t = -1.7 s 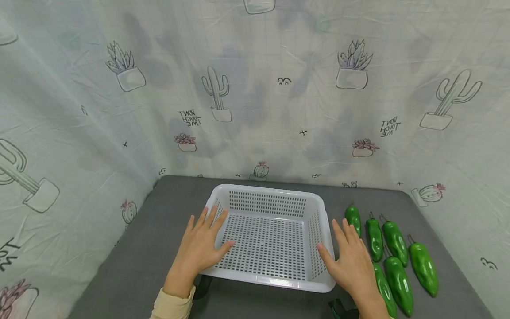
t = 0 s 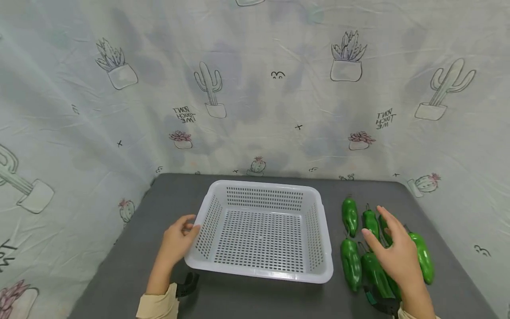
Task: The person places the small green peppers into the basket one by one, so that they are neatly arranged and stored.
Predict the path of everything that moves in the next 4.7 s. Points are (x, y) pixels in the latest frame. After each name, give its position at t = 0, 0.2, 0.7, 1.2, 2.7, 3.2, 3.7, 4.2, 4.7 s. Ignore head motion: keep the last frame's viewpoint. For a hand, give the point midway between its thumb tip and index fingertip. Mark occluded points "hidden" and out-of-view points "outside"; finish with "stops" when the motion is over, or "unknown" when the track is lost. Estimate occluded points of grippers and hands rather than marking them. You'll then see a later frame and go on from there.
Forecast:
light green pepper: (424, 259) (424, 259) (424, 259) (424, 259) (414, 252) (415, 252) (419, 256) (424, 245) (414, 230)
right hand: (371, 218) (386, 219) (418, 228) (429, 241) (411, 243) (412, 245) (416, 247) (421, 236) (415, 221)

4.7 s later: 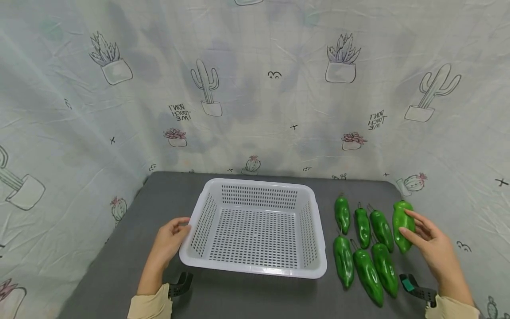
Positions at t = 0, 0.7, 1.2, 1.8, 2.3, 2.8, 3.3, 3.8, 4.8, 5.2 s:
light green pepper: (403, 225) (361, 197) (324, 190) (286, 191) (256, 200) (237, 208) (227, 218) (223, 224) (219, 238) (217, 239)
right hand: (404, 218) (362, 193) (323, 186) (282, 186) (250, 195) (229, 204) (217, 216) (213, 222) (210, 234) (210, 236)

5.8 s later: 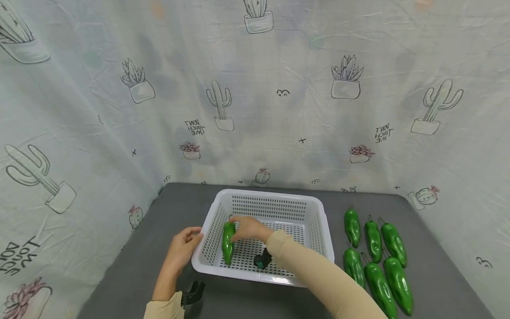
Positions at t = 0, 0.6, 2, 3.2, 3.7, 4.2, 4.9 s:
right hand: (227, 234) (251, 220) (366, 209) (398, 268) (391, 273) stops

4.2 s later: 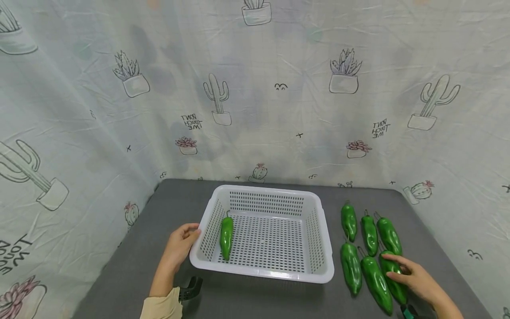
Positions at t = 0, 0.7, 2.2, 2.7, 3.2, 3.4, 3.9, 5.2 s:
green pepper: (394, 277) (394, 277) (387, 245) (364, 218) (334, 210) (322, 207) (285, 207) (246, 227)
right hand: (385, 265) (384, 266) (383, 234) (360, 212) (330, 204) (318, 201) (278, 199) (234, 222)

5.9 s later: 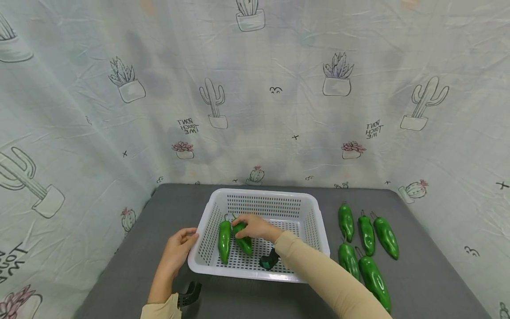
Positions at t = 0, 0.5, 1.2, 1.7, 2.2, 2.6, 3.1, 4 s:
right hand: (230, 233) (229, 236) (229, 239) (228, 238) (231, 228) (235, 223) (247, 210) (298, 196)

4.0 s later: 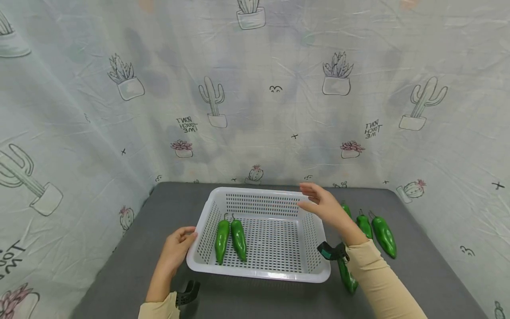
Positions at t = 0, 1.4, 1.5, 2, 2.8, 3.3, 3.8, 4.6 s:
dark green pepper: (374, 279) (374, 279) (374, 279) (374, 284) (373, 284) (374, 283) (374, 275) (353, 243)
right hand: (298, 194) (367, 264) (366, 265) (361, 268) (358, 270) (362, 268) (363, 258) (346, 229)

